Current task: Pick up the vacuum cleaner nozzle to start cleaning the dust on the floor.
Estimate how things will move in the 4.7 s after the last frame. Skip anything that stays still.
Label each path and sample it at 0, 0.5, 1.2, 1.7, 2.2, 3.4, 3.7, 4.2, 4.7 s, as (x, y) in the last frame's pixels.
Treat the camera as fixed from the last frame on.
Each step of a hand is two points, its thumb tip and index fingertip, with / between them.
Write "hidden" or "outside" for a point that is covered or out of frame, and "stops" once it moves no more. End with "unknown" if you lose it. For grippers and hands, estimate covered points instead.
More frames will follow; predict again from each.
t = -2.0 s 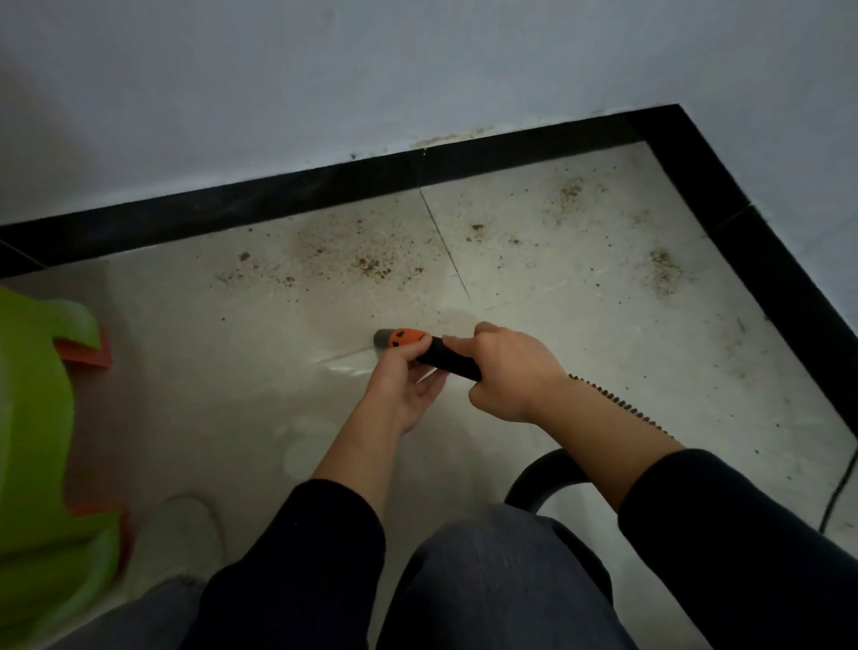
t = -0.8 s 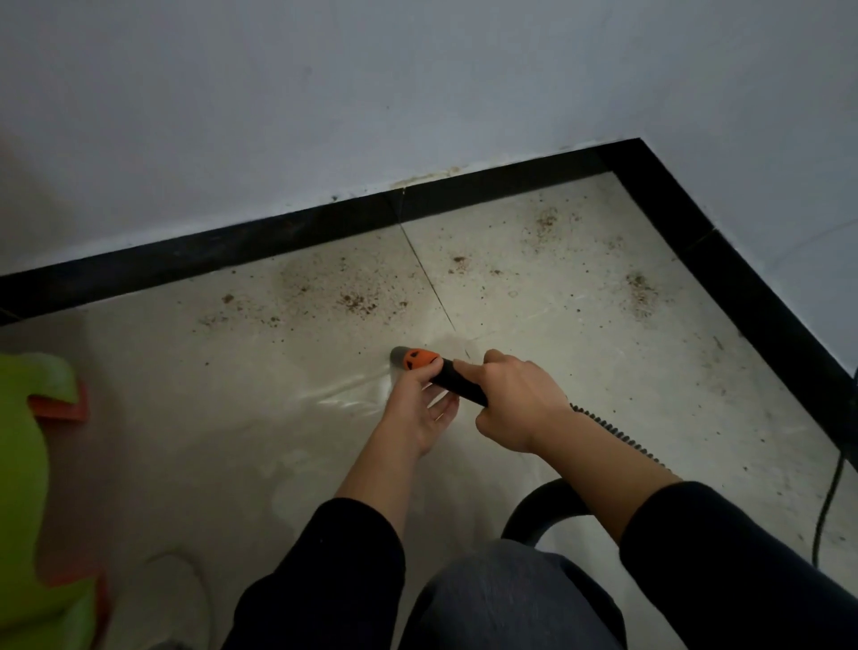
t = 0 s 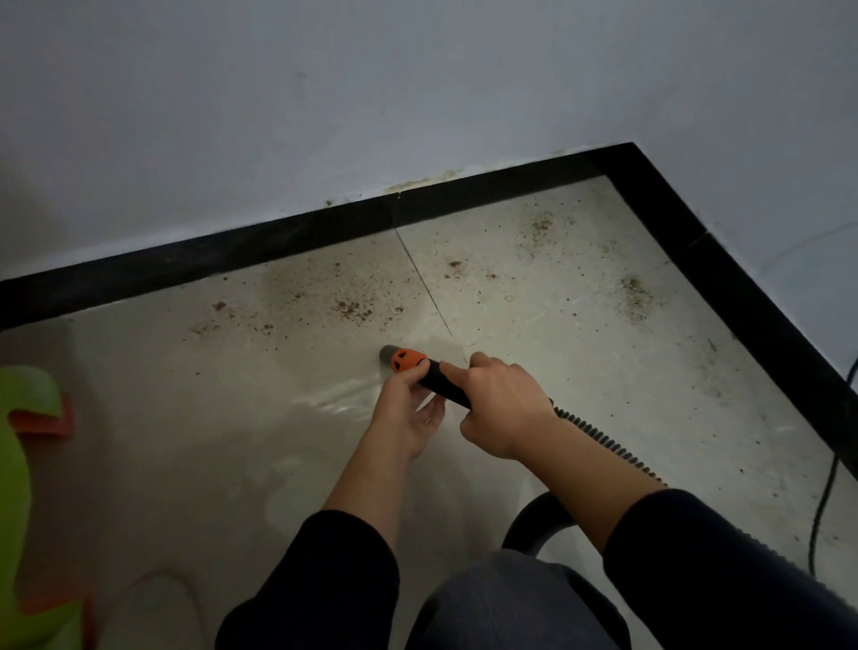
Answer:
black and orange vacuum nozzle with hose: (436, 378) (456, 371) (407, 366) (367, 370) (329, 376) (253, 402) (233, 403) (205, 389) (236, 379)
left hand: (433, 364)/(441, 366) (455, 359)/(458, 362) (405, 354)/(411, 358) (362, 358)/(372, 362) (324, 364)/(335, 370) (247, 391)/(262, 392) (225, 392)/(242, 392) (202, 380)/(215, 381) (233, 369)/(241, 371)
right hand: (460, 395)/(431, 351) (481, 391)/(455, 344) (432, 385)/(404, 335) (391, 388)/(358, 341) (352, 392)/(317, 349) (276, 416)/(230, 376) (255, 415)/(210, 376) (235, 402)/(192, 360) (262, 397)/(227, 354)

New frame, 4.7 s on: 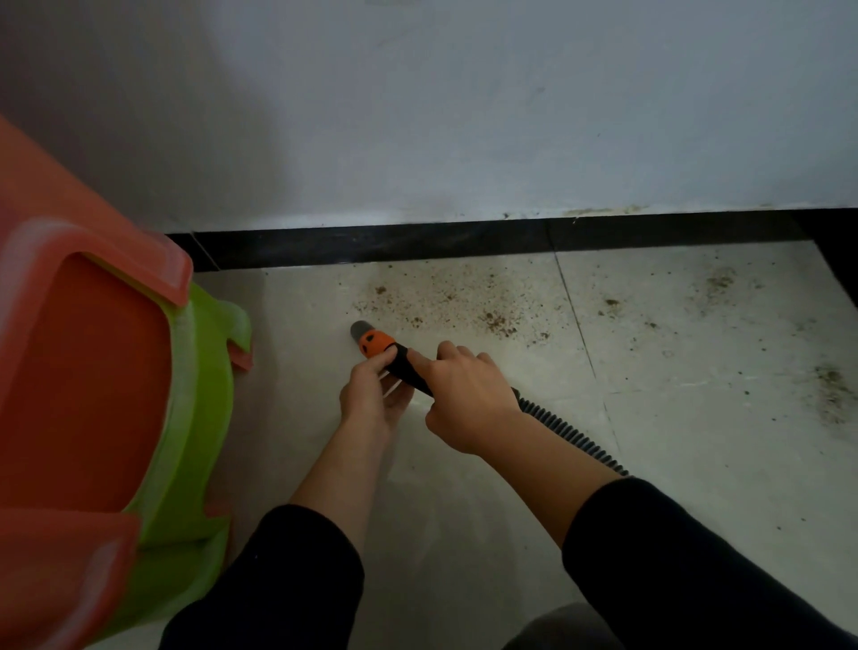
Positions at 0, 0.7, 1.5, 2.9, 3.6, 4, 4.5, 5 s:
black and orange vacuum nozzle with hose: (402, 363) (449, 365) (435, 358) (354, 325) (354, 300) (347, 292) (377, 296) (378, 330)
left hand: (398, 353)/(402, 356) (445, 354)/(448, 359) (431, 348)/(435, 353) (353, 317)/(355, 318) (353, 290)/(359, 297) (346, 286)/(349, 290) (377, 289)/(379, 295) (378, 323)/(380, 326)
right hand: (429, 389)/(405, 339) (474, 392)/(454, 337) (458, 383)/(438, 327) (374, 348)/(359, 300) (370, 323)/(360, 279) (367, 316)/(353, 270) (395, 322)/(386, 275) (403, 362)/(389, 309)

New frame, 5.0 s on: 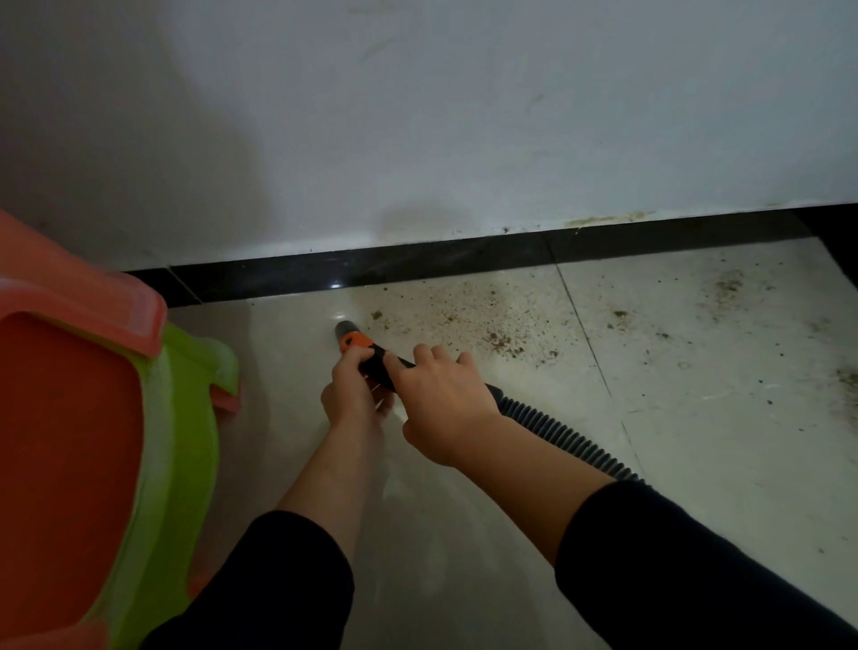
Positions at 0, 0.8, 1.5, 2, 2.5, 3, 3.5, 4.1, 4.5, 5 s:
black and orange vacuum nozzle with hose: (377, 365) (433, 373) (418, 364) (390, 357) (419, 348) (442, 346) (406, 337) (388, 318) (424, 315) (449, 317)
left hand: (377, 356)/(379, 358) (430, 364)/(434, 367) (414, 357)/(420, 359) (387, 350)/(390, 350) (416, 339)/(420, 342) (440, 339)/(446, 342) (404, 328)/(408, 332) (387, 309)/(392, 313) (422, 306)/(424, 312) (447, 308)/(449, 312)
right hand: (408, 402)/(388, 342) (466, 414)/(449, 358) (447, 408)/(431, 350) (422, 399)/(402, 340) (446, 391)/(433, 334) (468, 390)/(457, 334) (431, 372)/(421, 322) (413, 347)/(402, 302) (447, 347)/(438, 302) (472, 351)/(466, 304)

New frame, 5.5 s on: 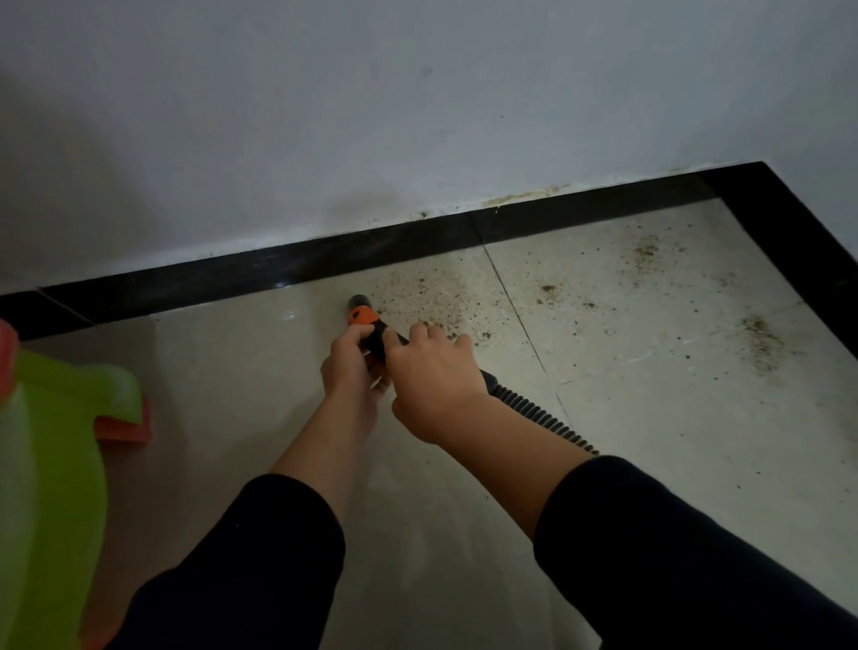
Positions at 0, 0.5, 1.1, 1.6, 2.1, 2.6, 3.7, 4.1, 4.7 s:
black and orange vacuum nozzle with hose: (377, 339) (397, 376) (383, 396) (335, 379) (320, 374) (395, 394) (521, 399) (555, 401) (580, 412)
left hand: (374, 330)/(379, 332) (393, 368)/(396, 370) (382, 386)/(387, 389) (333, 368)/(338, 369) (321, 365)/(324, 367) (393, 382)/(398, 387) (513, 386)/(515, 387) (547, 388)/(549, 391) (572, 398)/(572, 405)
right hand: (403, 378)/(392, 323) (429, 421)/(415, 363) (413, 442)/(395, 380) (365, 417)/(345, 360) (353, 411)/(328, 350) (429, 438)/(405, 371) (557, 446)/(537, 386) (593, 448)/(575, 389) (615, 460)/(600, 399)

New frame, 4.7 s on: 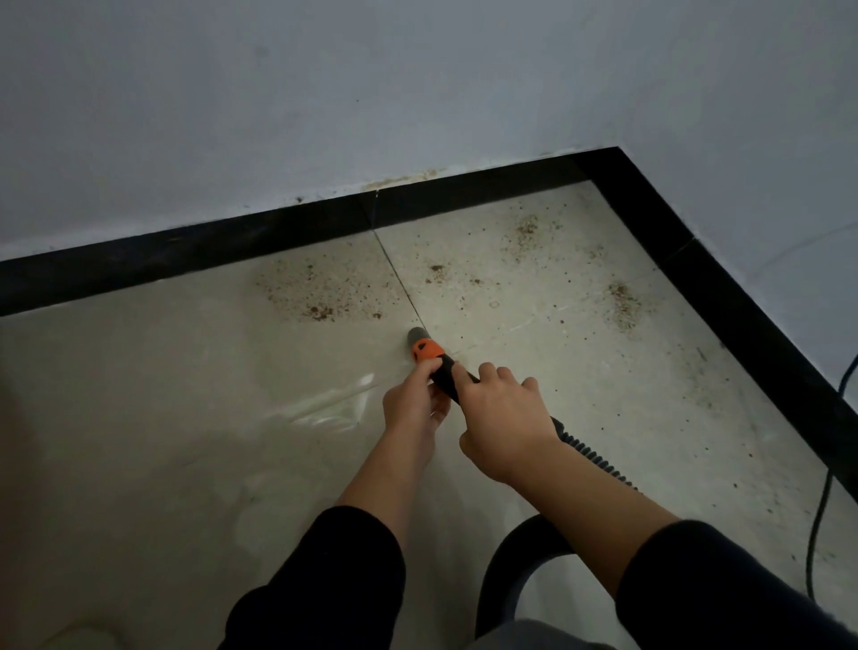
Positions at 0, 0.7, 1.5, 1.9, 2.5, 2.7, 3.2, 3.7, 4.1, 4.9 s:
black and orange vacuum nozzle with hose: (445, 375) (424, 356) (360, 350) (336, 349) (314, 346) (305, 341) (296, 334) (330, 337) (363, 337) (413, 346)
left hand: (442, 364)/(446, 371) (422, 347)/(425, 356) (360, 343)/(364, 351) (336, 343)/(340, 347) (314, 340)/(319, 349) (304, 335)/(309, 343) (294, 328)/(299, 335) (331, 331)/(333, 339) (360, 328)/(363, 338) (408, 335)/(409, 343)
right hand: (468, 412)/(457, 360) (451, 390)/(434, 339) (389, 382)/(367, 327) (365, 381)/(340, 322) (342, 377)/(315, 318) (333, 371)/(307, 313) (323, 364)/(301, 309) (358, 372)/(339, 318) (388, 373)/(373, 319) (437, 380)/(426, 330)

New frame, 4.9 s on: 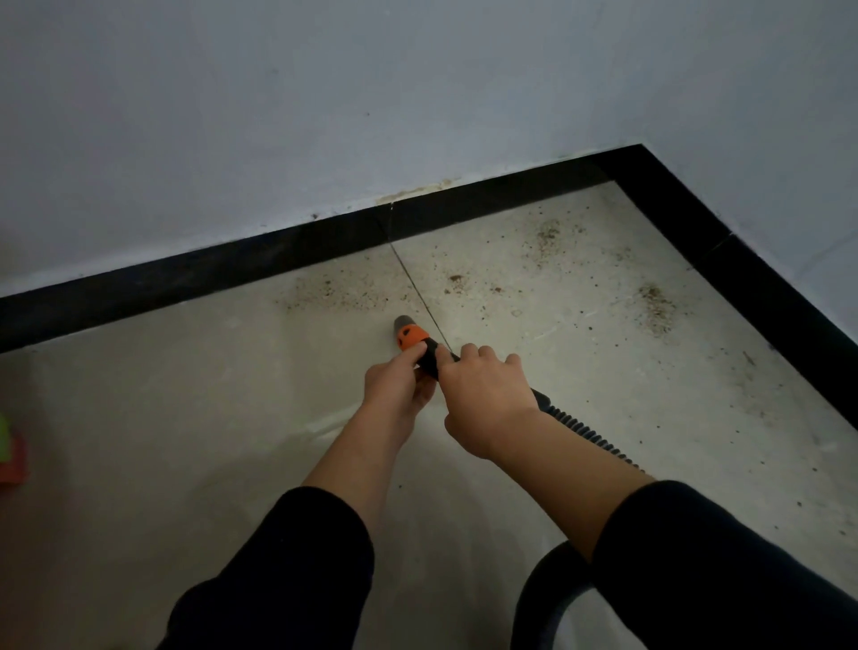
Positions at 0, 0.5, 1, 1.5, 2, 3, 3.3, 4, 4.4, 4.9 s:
black and orange vacuum nozzle with hose: (430, 357) (452, 345) (458, 331) (445, 331) (423, 335) (367, 334) (352, 335) (310, 334) (293, 328) (328, 329)
left hand: (426, 346)/(427, 354) (447, 333)/(443, 339) (452, 324)/(450, 332) (438, 320)/(436, 327) (415, 324)/(414, 329) (359, 324)/(363, 329) (348, 325)/(352, 330) (309, 322)/(314, 330) (292, 318)/(295, 325) (324, 319)/(330, 322)
right hand: (456, 392)/(443, 339) (480, 376)/(466, 329) (489, 348)/(461, 312) (471, 349)/(450, 313) (449, 356)/(432, 317) (394, 355)/(373, 317) (380, 354)/(359, 316) (336, 355)/(318, 311) (316, 349)/(300, 303) (350, 350)/(334, 303)

